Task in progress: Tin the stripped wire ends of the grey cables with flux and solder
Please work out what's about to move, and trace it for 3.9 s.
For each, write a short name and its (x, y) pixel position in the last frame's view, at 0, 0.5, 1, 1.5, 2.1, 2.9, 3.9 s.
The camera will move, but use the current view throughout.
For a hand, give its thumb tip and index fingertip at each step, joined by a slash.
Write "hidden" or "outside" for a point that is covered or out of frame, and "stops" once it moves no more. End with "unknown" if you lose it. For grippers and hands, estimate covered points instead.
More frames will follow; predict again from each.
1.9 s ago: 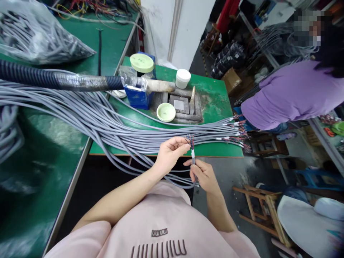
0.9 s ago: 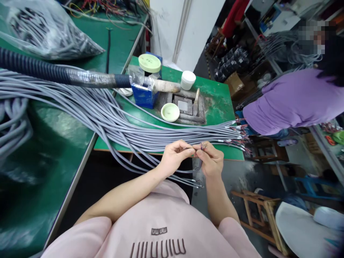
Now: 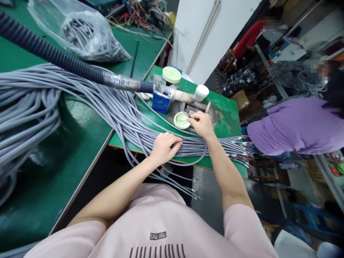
grey cable with stripped wire ends: (204, 154) (202, 152) (208, 140) (205, 140) (207, 140) (209, 141) (205, 166)
right hand: (188, 118)/(189, 123) (184, 118)/(185, 123) (201, 109)/(201, 114) (199, 111)/(199, 113) (200, 110)/(200, 114) (202, 111)/(203, 117) (201, 158)/(198, 151)

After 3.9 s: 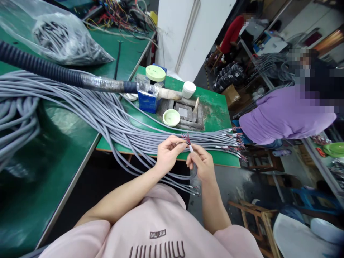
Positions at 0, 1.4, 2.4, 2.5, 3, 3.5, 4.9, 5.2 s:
grey cable with stripped wire ends: (193, 159) (187, 171) (186, 172) (186, 172) (181, 167) (203, 151) (190, 131) (198, 121)
left hand: (188, 146)/(186, 145) (191, 162)/(192, 163) (186, 161)/(188, 166) (187, 162)/(189, 167) (181, 153)/(184, 156) (170, 142)/(171, 140) (156, 132)/(157, 132) (155, 131)/(156, 130)
right hand: (190, 152)/(187, 145) (192, 138)/(191, 146) (186, 148)/(186, 152) (185, 146)/(186, 153) (189, 152)/(184, 149) (191, 139)/(187, 129) (174, 113)/(173, 115) (187, 104)/(185, 105)

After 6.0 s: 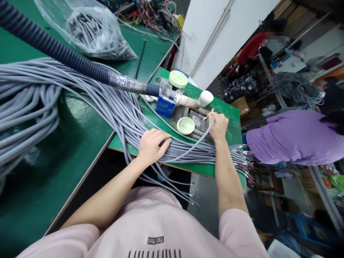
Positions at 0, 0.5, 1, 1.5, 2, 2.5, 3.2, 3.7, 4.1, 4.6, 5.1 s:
grey cable with stripped wire ends: (210, 129) (207, 129) (222, 163) (181, 173) (184, 177) (188, 180) (192, 183) (193, 186) (193, 190) (192, 185) (194, 188)
left hand: (171, 139)/(171, 137) (171, 140)/(171, 138) (181, 151)/(183, 150) (193, 158)/(192, 169) (196, 165)/(197, 170) (198, 166)/(200, 170) (199, 168)/(201, 172) (199, 169)/(195, 177) (198, 171)/(191, 180) (191, 159)/(186, 159) (190, 157)/(185, 160)
right hand: (208, 114)/(207, 116) (206, 116)/(204, 117) (212, 148)/(210, 140) (185, 186)/(177, 181) (190, 187)/(178, 184) (193, 189)/(181, 186) (198, 183)/(193, 179) (191, 174)/(188, 185) (190, 176)/(185, 183) (188, 176)/(184, 182) (192, 175)/(186, 183)

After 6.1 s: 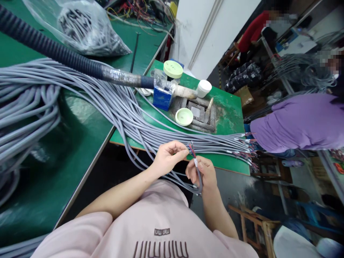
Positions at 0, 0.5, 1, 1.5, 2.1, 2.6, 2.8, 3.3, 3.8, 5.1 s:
grey cable with stripped wire ends: (199, 174) (200, 171) (204, 151) (202, 147) (208, 140) (208, 140) (208, 140) (212, 140) (211, 190) hidden
left hand: (192, 151)/(186, 153) (189, 149)/(186, 152) (176, 137)/(178, 137) (176, 137)/(177, 137) (176, 136)/(177, 137) (176, 136)/(177, 137) (176, 137)/(177, 138) (176, 136)/(176, 137) (190, 153)/(192, 151) (198, 153)/(191, 157)
right hand: (197, 162)/(189, 167) (192, 148)/(190, 148) (190, 114)/(189, 119) (185, 115)/(185, 120) (204, 110)/(203, 113) (202, 112)/(201, 114) (201, 112)/(201, 114) (211, 113)/(211, 116) (225, 192)/(226, 203) (194, 172)/(188, 176)

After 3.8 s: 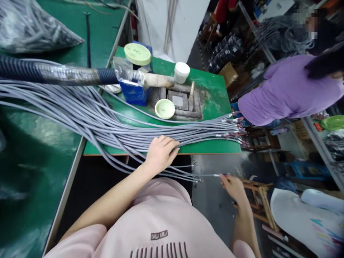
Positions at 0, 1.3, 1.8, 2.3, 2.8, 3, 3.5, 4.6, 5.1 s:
grey cable with stripped wire ends: hidden (183, 160) (184, 162) (183, 165) (181, 167) (182, 167) (185, 161) (186, 170) (184, 166)
left hand: (177, 147)/(179, 145) (183, 147)/(177, 153) (173, 142)/(173, 143) (172, 153)/(173, 152) (170, 154)/(169, 155) (170, 156)/(170, 155) (174, 152)/(171, 153) (181, 148)/(180, 148) (178, 144)/(178, 143)
right hand: (220, 175)/(222, 185) (184, 166)/(180, 172) (186, 164)/(178, 170) (183, 166)/(178, 174) (182, 167)/(177, 175) (182, 166)/(177, 175) (185, 163)/(177, 162) (184, 149)/(184, 150) (183, 144)/(181, 146)

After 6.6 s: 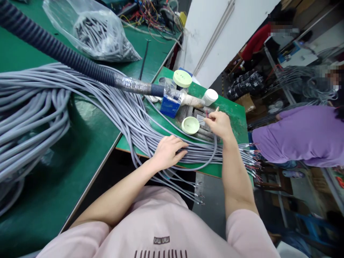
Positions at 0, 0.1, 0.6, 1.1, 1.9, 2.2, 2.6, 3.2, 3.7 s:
grey cable with stripped wire ends: (214, 151) (215, 149) (214, 147) (214, 148) (214, 148) (215, 147) (213, 169) (202, 168) (203, 167)
left hand: (188, 151)/(188, 147) (187, 151)/(188, 146) (187, 152)/(189, 147) (187, 152)/(188, 147) (187, 153)/(188, 148) (187, 153)/(189, 148) (188, 150)/(189, 148) (194, 151)/(191, 155) (196, 158)/(200, 159)
right hand: (204, 119)/(209, 125) (209, 117)/(215, 122) (209, 120)/(211, 124) (208, 121)/(210, 124) (208, 121)/(211, 124) (209, 120)/(213, 124) (210, 139)/(211, 144) (195, 163)/(192, 161) (199, 165)/(194, 168)

